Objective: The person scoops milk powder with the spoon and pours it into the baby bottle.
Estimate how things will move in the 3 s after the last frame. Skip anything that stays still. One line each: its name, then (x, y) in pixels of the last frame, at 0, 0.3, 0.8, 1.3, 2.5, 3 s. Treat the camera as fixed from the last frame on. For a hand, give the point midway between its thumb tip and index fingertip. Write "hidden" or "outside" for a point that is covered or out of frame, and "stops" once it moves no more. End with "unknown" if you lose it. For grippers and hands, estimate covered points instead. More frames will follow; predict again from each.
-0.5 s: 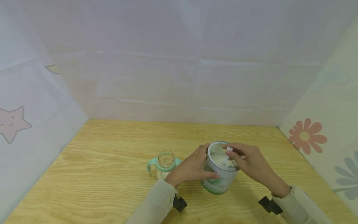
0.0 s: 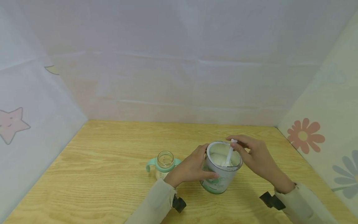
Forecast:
white plastic measuring spoon: (229, 155) (229, 156) (230, 157) (230, 153) (230, 146) (226, 145)
left hand: (220, 161) (221, 161) (221, 161) (221, 161) (214, 157) (205, 152)
right hand: (234, 143) (234, 145) (233, 147) (234, 140) (236, 131) (235, 130)

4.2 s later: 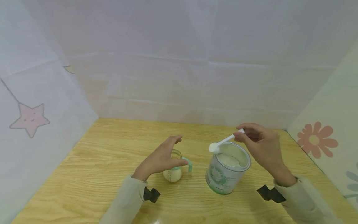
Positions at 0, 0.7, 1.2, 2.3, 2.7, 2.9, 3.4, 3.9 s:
white plastic measuring spoon: (225, 141) (208, 143) (200, 146) (189, 148) (188, 149) (186, 150) (184, 152) (182, 153)
left hand: (189, 149) (180, 152) (177, 154) (178, 160) stops
right hand: (240, 133) (223, 136) (215, 139) (203, 146) (200, 147) (198, 148) (193, 151) (193, 155)

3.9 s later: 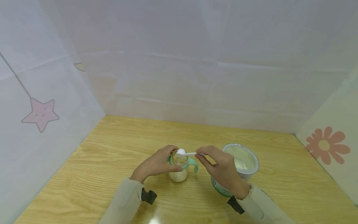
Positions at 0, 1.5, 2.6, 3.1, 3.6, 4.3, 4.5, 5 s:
white plastic measuring spoon: (190, 154) (190, 153) (222, 146) (237, 148) (244, 149) (243, 155) (241, 157) (240, 157)
left hand: (185, 161) (185, 158) (202, 153) (214, 153) (221, 155) (229, 161) (229, 162) (231, 164)
right hand: (200, 156) (202, 160) (235, 150) (250, 150) (255, 150) (250, 153) (248, 155) (246, 155)

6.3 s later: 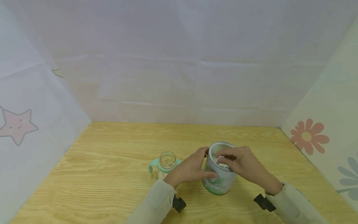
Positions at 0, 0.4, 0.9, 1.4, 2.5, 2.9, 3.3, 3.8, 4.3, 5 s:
white plastic measuring spoon: (222, 159) (225, 156) (226, 155) (230, 156) (232, 151) (233, 148) (232, 146) (231, 147) (231, 145) (217, 142)
right hand: (220, 161) (226, 155) (233, 148) (239, 145) (238, 136) (242, 133) (246, 135) (248, 141) (249, 141) (235, 138)

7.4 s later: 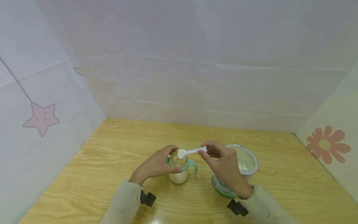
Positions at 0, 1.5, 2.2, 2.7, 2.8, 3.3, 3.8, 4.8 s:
white plastic measuring spoon: (191, 152) (185, 163) (186, 163) (192, 159) (195, 159) (217, 151) (237, 153) (244, 158)
right hand: (204, 152) (194, 172) (196, 174) (202, 170) (204, 170) (230, 163) (251, 162) (253, 154)

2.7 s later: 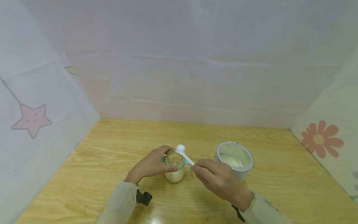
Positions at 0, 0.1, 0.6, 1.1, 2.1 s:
white plastic measuring spoon: (187, 159) (190, 158) (212, 150) (231, 151) (239, 155)
right hand: (197, 169) (200, 168) (225, 161) (246, 160) (248, 151)

